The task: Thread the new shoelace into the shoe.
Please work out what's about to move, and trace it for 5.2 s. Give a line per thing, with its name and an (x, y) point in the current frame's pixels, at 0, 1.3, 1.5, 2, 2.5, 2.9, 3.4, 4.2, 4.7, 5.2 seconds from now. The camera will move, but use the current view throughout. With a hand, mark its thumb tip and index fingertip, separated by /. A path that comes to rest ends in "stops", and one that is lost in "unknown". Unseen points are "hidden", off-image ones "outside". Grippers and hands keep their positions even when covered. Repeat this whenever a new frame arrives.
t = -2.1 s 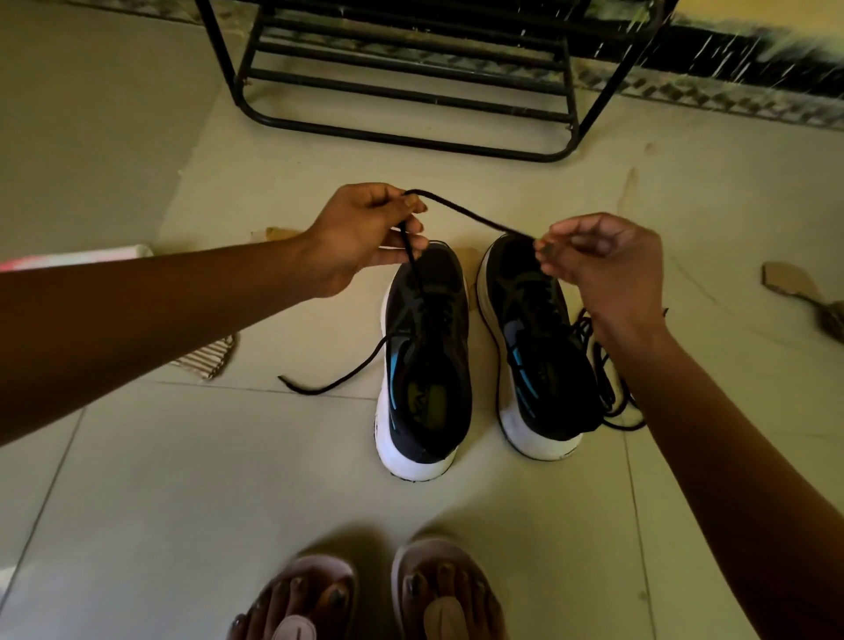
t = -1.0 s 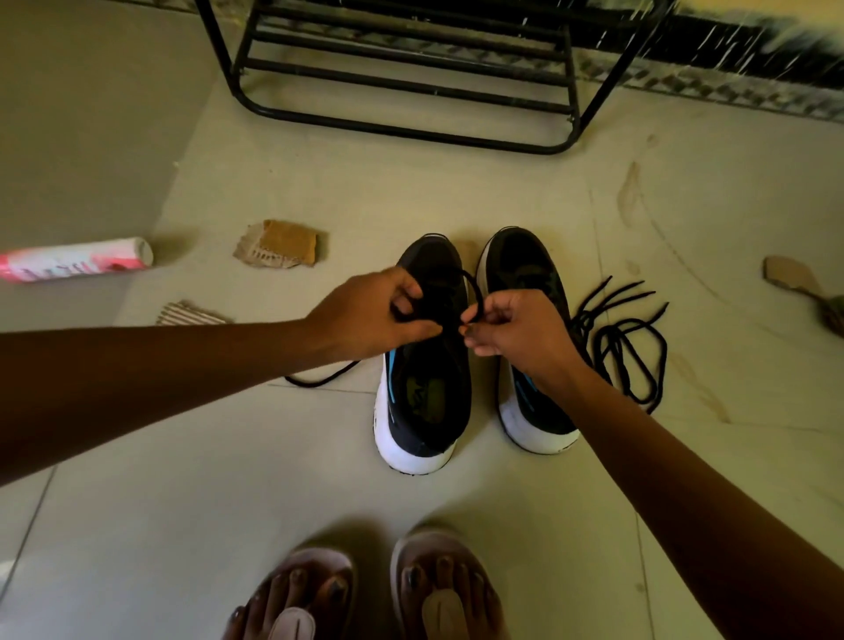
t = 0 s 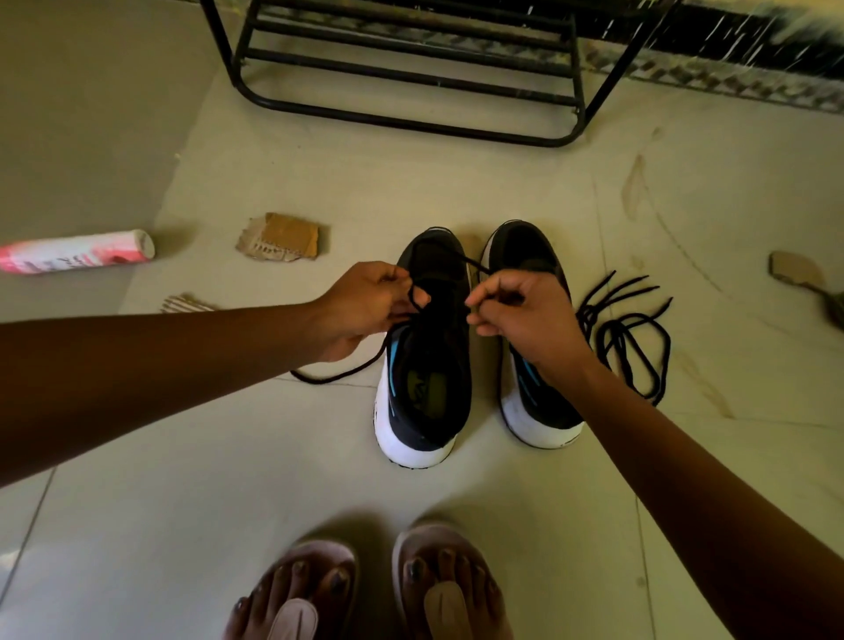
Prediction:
new black shoelace: (427, 293) (448, 273) (432, 277) (435, 288) (442, 288) stops
left hand: (410, 282)/(420, 286) (463, 221)/(473, 220) (429, 223)/(448, 221) (415, 258)/(430, 258) (445, 333)/(463, 307) (446, 331)/(453, 308) (444, 330)/(457, 309) (444, 332)/(441, 311) (438, 338)/(428, 309) (442, 334)/(445, 323)
right hand: (476, 305)/(467, 302) (452, 331)/(459, 328) (457, 331)/(463, 330) (458, 318)/(451, 316) (468, 305)/(483, 297) (463, 318)/(469, 306) (471, 316)/(483, 303) (455, 317)/(477, 299) (446, 318)/(474, 303) (458, 323)/(474, 295)

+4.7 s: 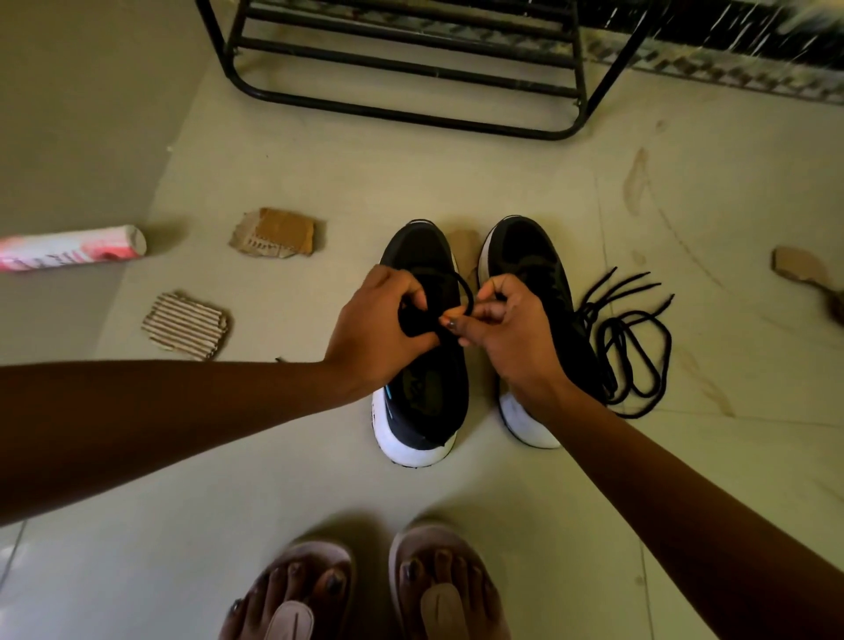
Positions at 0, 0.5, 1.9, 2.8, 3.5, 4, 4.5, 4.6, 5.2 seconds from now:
new black shoelace: (442, 293) (440, 290) (424, 333) (419, 306) (423, 317) (421, 316) (413, 318) (414, 319) (463, 232)
left hand: (436, 336)/(425, 307) (439, 333)/(442, 321) (416, 344)/(423, 354) (429, 315)/(414, 283) (427, 327)/(409, 318) (421, 297)/(412, 323) (408, 254)/(413, 296) (407, 247)/(413, 290) (465, 292)/(459, 289)
right hand: (443, 317)/(472, 301) (455, 322)/(472, 293) (441, 354)/(469, 300) (428, 337)/(443, 300) (434, 329)/(444, 321) (427, 343)/(448, 310) (418, 338)/(424, 324) (419, 334)/(420, 322) (465, 178)/(453, 180)

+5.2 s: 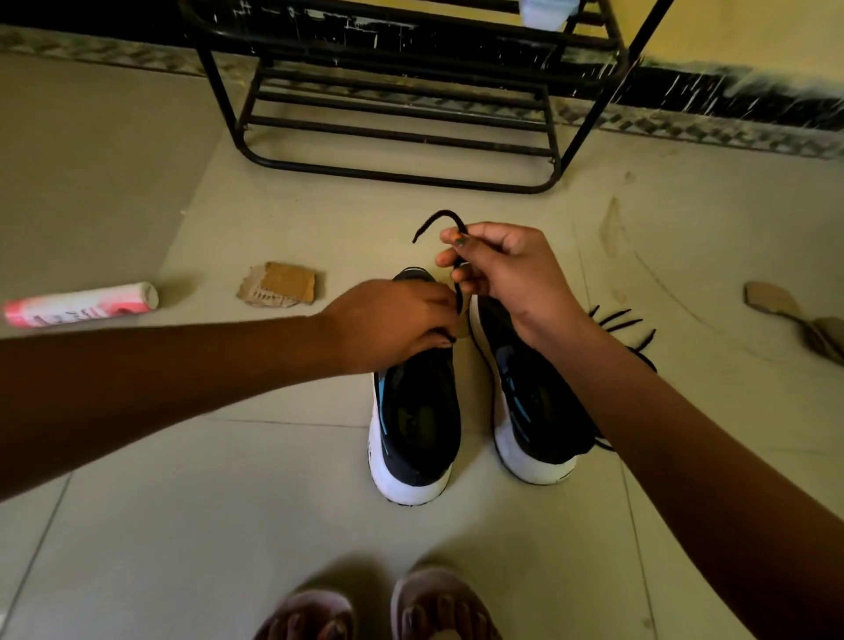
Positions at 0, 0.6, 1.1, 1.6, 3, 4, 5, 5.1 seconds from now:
new black shoelace: (451, 281) (418, 323) (409, 323) (422, 319) (428, 323) (418, 369) (410, 350) (414, 352)
left hand: (455, 335)/(450, 333) (440, 301)/(441, 313) (399, 314)/(386, 314) (427, 293)/(439, 322) (421, 331)/(428, 278) (396, 366)/(385, 363) (408, 328)/(411, 346) (416, 340)/(432, 365)
right hand: (451, 235)/(440, 237) (415, 371)/(408, 347) (421, 329)/(435, 342) (441, 298)/(447, 312) (435, 328)/(437, 325) (430, 412)/(452, 390) (433, 340)/(450, 324) (433, 335)/(450, 322)

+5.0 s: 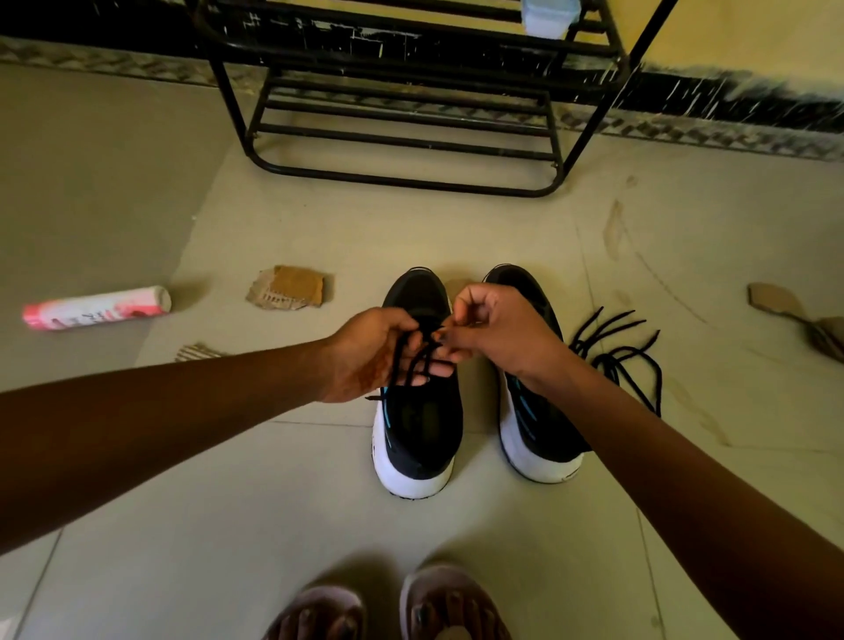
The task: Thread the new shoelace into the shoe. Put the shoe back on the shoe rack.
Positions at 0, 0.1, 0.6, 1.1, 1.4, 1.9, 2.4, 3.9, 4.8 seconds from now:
black sneaker with white sole: (417, 383) (417, 383) (403, 382) (398, 384) (398, 383) (397, 383) (399, 383) (420, 249) outside
black sneaker with white sole: (535, 375) (535, 375) (535, 375) (535, 375) (535, 375) (535, 375) (535, 375) (564, 253) outside
new black shoelace: (418, 350) (421, 352) (428, 344) (419, 341) (407, 350) (402, 370) (404, 370) (424, 184) outside
left hand: (416, 328)/(419, 346) (424, 340)/(439, 364) (446, 370)/(422, 365) (399, 343)/(420, 321) (376, 343)/(377, 322) (347, 381)/(335, 352) (364, 389)/(353, 367) (374, 235)/(400, 231) outside
right hand: (440, 339)/(457, 323) (440, 335)/(456, 322) (428, 343)/(434, 327) (430, 346)/(440, 331) (431, 354)/(442, 343) (456, 377)/(464, 360) (455, 375)/(457, 369) (609, 259)/(602, 266) outside

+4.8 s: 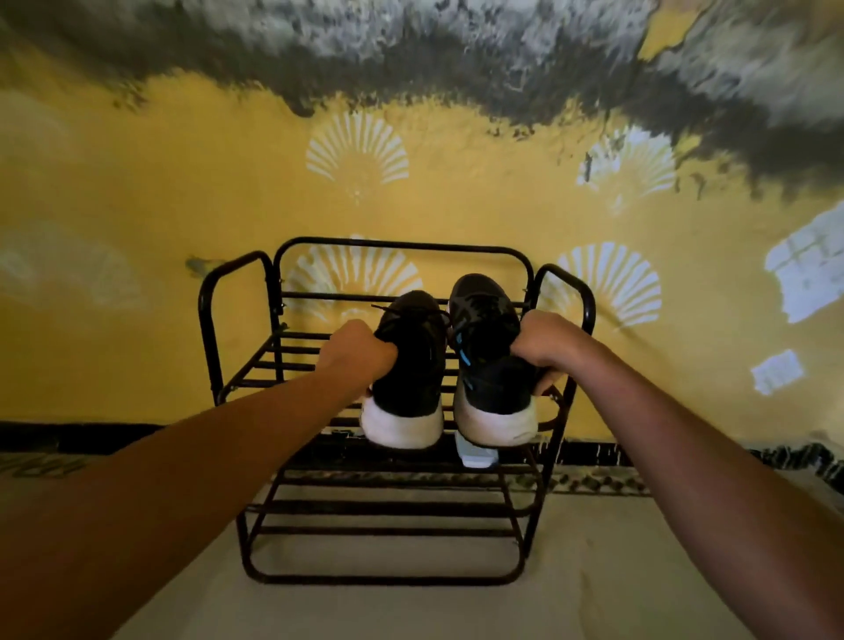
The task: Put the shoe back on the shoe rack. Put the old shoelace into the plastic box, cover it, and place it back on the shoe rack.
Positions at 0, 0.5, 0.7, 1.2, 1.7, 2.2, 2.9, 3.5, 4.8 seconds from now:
black sneaker with white sole: (406, 372) (409, 369) (409, 369) (410, 370) (413, 367) (408, 355) stops
black sneaker with white sole: (491, 362) (471, 358) (467, 361) (472, 367) (472, 367) (469, 363) (479, 362) stops
small white plastic box: (477, 455) (477, 455) (477, 455) (477, 455) (477, 455) (477, 455) (476, 450) (477, 445) outside
translucent blue plastic lid: (476, 449) (476, 449) (476, 449) (476, 449) (476, 449) (476, 449) (474, 441) (475, 438) outside
left hand: (389, 350)/(384, 360) (393, 343)/(390, 347) (390, 344)/(386, 348) (401, 334)/(392, 350) (400, 332)/(393, 342) (452, 387)/(453, 357) (458, 481)/(461, 453) (431, 495)/(431, 466) outside
right hand: (518, 355)/(514, 363) (494, 349)/(493, 356) (493, 352)/(491, 359) (493, 351)/(492, 361) (489, 337)/(497, 344) (489, 368)/(489, 350) (485, 453)/(491, 451) (488, 457)/(488, 459) outside

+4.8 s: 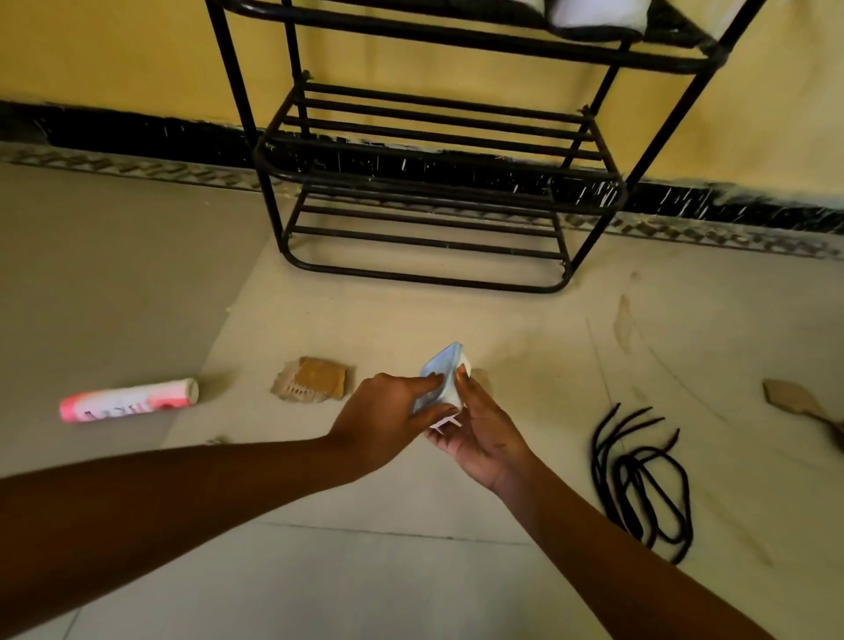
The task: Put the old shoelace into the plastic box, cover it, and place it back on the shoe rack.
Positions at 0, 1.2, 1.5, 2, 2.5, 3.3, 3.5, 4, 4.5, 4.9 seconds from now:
bunch of old black shoelaces: (640, 484) (640, 484) (640, 484) (640, 484) (640, 484) (642, 476) (615, 447) (567, 430) (510, 398) (494, 364)
small white plastic box: (450, 388) (444, 409) (456, 398) (432, 448) (425, 450) (430, 458) stops
translucent blue plastic lid: (438, 376) (425, 413) (401, 390) (373, 430) (367, 457) (375, 467) stops
left hand: (456, 404)/(445, 380) (449, 355)/(433, 378) (401, 339)/(410, 362) (372, 390)/(376, 389) (381, 399)/(377, 380) (559, 416)/(562, 415) (552, 415)/(555, 412) (530, 406)/(543, 366) (502, 358)/(510, 358) (485, 316)/(494, 312)
right hand: (449, 370)/(440, 374) (431, 413)/(444, 371) (470, 407)/(457, 368) (429, 428)/(446, 413) (445, 411)/(453, 401) (594, 483)/(658, 474) (605, 472)/(600, 453) (546, 404)/(548, 392) (512, 376)/(521, 368) (485, 360)/(501, 332)

